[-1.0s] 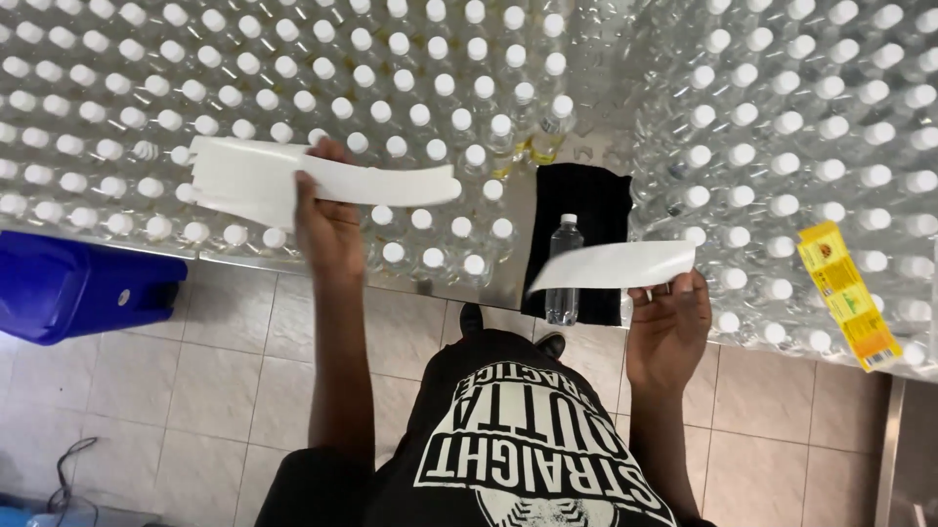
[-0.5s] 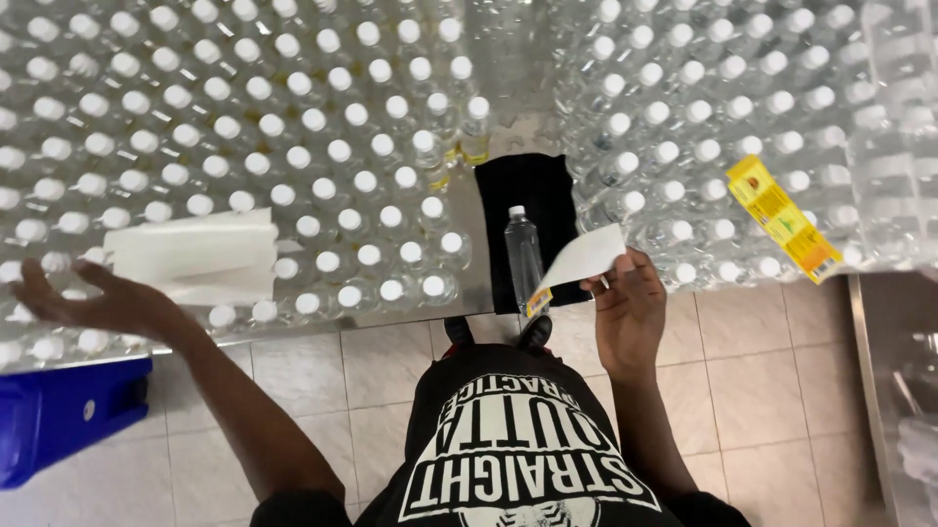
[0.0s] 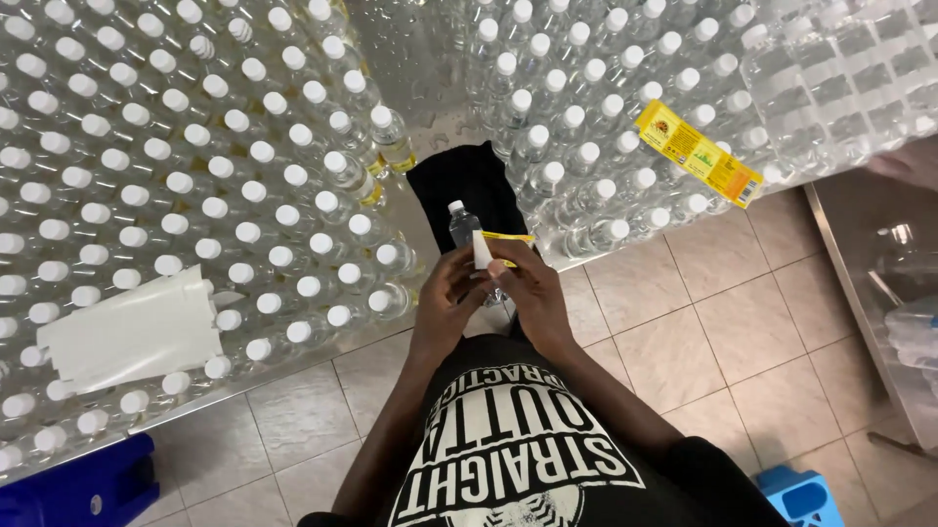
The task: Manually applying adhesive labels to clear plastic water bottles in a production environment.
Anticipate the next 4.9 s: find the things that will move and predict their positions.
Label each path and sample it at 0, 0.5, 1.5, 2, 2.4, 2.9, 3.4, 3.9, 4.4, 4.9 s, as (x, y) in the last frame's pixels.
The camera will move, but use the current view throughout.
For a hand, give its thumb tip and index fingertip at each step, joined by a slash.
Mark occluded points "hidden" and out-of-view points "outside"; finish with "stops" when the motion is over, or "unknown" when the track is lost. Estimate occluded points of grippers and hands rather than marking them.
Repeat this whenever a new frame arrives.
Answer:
yellow adhesive label: (498, 246) (486, 244) (483, 279) (484, 282) (485, 280) (488, 266) (514, 254) (521, 278) (523, 295) (538, 222)
clear plastic bottle with white cap: (471, 244) (471, 244) (471, 244) (471, 244) (471, 244) (477, 235) (467, 250) (474, 255) (506, 259) (603, 227)
left hand: (493, 290)/(476, 247) (468, 254)/(459, 249) (469, 282)/(461, 290) (468, 283)/(462, 292) (477, 278)/(468, 286) (470, 272)/(457, 267) (466, 224)/(432, 215) (503, 242)/(460, 220) (549, 268)/(511, 221) (561, 287)/(554, 244)
right hand: (494, 266)/(485, 242) (529, 256)/(514, 259) (508, 271)/(511, 272) (508, 274)/(511, 275) (504, 276)/(507, 274) (501, 273)/(510, 258) (513, 286)/(550, 226) (507, 284)/(517, 235) (524, 302)/(536, 255) (575, 250)/(610, 225)

